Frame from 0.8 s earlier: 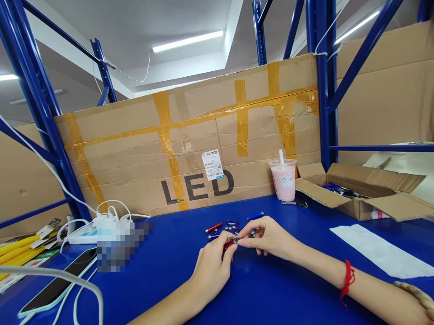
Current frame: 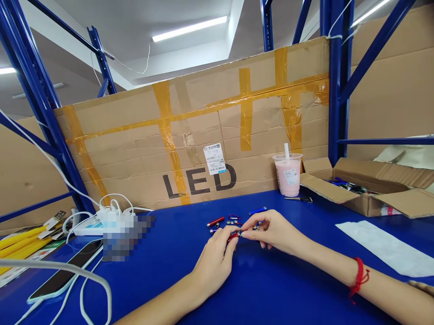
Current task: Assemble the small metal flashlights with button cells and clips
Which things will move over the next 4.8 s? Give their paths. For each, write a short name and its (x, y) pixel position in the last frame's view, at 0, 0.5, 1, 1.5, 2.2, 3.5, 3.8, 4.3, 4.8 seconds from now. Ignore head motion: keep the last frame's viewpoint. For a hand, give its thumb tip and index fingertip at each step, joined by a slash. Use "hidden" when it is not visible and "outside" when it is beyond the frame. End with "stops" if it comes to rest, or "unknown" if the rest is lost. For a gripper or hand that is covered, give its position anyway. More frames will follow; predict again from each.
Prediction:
small red metal flashlight: (234, 235) (233, 236) (233, 237) (234, 236) (234, 237) (235, 237) (237, 241) (236, 242) (237, 246)
left hand: (236, 237)/(244, 232) (235, 236)/(242, 230) (235, 237)/(243, 233) (234, 238)/(241, 235) (236, 238)/(242, 237) (237, 239)/(244, 235) (238, 242)/(244, 241) (238, 243)/(239, 248) (238, 247)/(238, 252)
right hand: (240, 234)/(241, 233) (239, 234)/(240, 233) (240, 236)/(241, 234) (240, 237)/(241, 235) (241, 238)/(242, 235) (242, 238)/(243, 235) (244, 240)/(247, 238) (246, 239)/(248, 242) (247, 241)/(249, 244)

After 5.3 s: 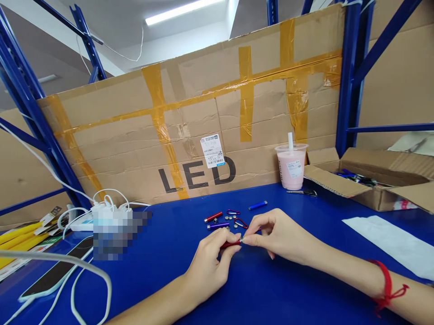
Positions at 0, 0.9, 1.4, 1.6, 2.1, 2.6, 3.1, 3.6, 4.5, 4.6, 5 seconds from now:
small red metal flashlight: (232, 244) (236, 246) (240, 249) (243, 256) (243, 254) (241, 250) (237, 251) (237, 253) (237, 252) (237, 251) (234, 241)
left hand: (236, 245)/(237, 249) (242, 248)/(243, 251) (239, 253)/(242, 255) (242, 258)/(244, 262) (241, 256)/(245, 261) (239, 252)/(244, 258) (239, 254)/(241, 259) (240, 258)/(241, 256) (238, 258)/(239, 253) (238, 257)/(239, 252) (235, 245)/(242, 241)
right hand: (240, 242)/(246, 245) (245, 242)/(248, 244) (247, 248)/(251, 246) (251, 257)/(254, 257) (251, 248)/(258, 265) (246, 245)/(258, 264) (243, 242)/(255, 265) (240, 243)/(256, 264) (244, 240)/(260, 257) (243, 239)/(259, 257) (243, 233)/(254, 251)

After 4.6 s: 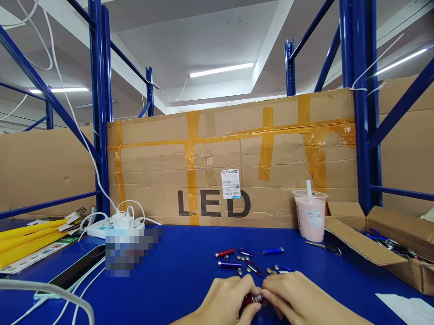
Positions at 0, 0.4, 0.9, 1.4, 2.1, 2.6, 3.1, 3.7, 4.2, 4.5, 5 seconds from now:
small red metal flashlight: (252, 299) (249, 285) stops
left hand: (252, 307)/(254, 300) (251, 290)/(259, 287) (252, 288)/(267, 279) (248, 287)/(262, 288) (249, 286)/(263, 284) (250, 288)/(263, 285) (250, 288)/(264, 286) (252, 289)/(262, 291) (252, 290)/(262, 289) (252, 288)/(262, 288) (252, 287)/(261, 286)
right hand: (261, 285)/(276, 313) (260, 278)/(270, 304) (258, 277)/(269, 303) (256, 277)/(268, 305) (254, 275)/(268, 302) (254, 276)/(273, 303) (254, 279)/(269, 300) (253, 284)/(264, 298) (254, 278)/(264, 292) (252, 277)/(264, 292) (253, 276)/(260, 285)

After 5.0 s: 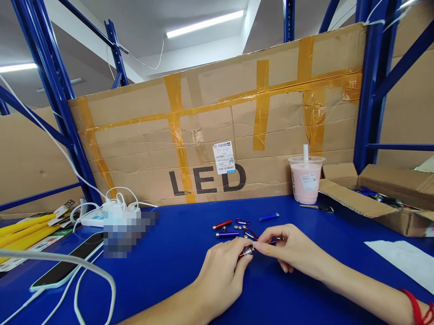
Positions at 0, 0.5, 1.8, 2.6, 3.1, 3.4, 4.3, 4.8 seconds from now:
small red metal flashlight: (247, 251) (247, 252) (249, 253) (249, 255) (249, 255) (249, 255) (251, 254) (251, 259)
left hand: (249, 253)/(258, 251) (249, 255)/(259, 252) (250, 258)/(260, 256) (250, 258)/(260, 256) (251, 259)/(260, 258) (251, 259)/(259, 257) (250, 259)/(259, 256) (251, 262)/(249, 265)
right hand: (250, 244)/(256, 250) (251, 246)/(259, 254) (251, 249)/(262, 258) (250, 250)/(263, 259) (251, 250)/(264, 259) (251, 250)/(264, 259) (254, 257)/(264, 261) (259, 256)/(265, 263)

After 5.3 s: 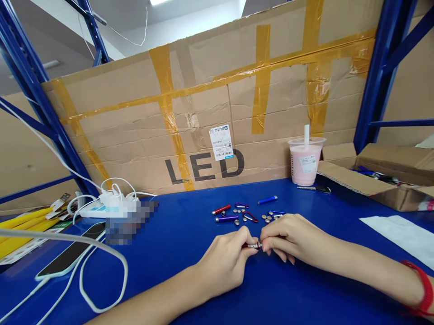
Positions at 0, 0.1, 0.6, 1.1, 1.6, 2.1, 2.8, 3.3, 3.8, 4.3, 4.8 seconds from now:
small red metal flashlight: (252, 246) (251, 245) (247, 240) (250, 236) (250, 236) (247, 233) (246, 226) stops
left hand: (252, 248)/(254, 253) (251, 246)/(252, 253) (250, 242)/(257, 240) (252, 241)/(263, 227) (251, 239)/(264, 234) (248, 234)/(258, 235) (243, 230)/(251, 226) (244, 231)/(252, 227) (245, 231)/(252, 227) (246, 232)/(253, 229) (245, 233)/(255, 231)
right hand: (258, 240)/(272, 258) (257, 240)/(271, 258) (252, 239)/(267, 256) (251, 236)/(263, 251) (251, 237)/(262, 250) (249, 231)/(266, 249) (253, 229)/(253, 246) (253, 235)/(254, 251) (255, 247)/(252, 257) (264, 265)/(252, 257) (264, 268)/(252, 253)

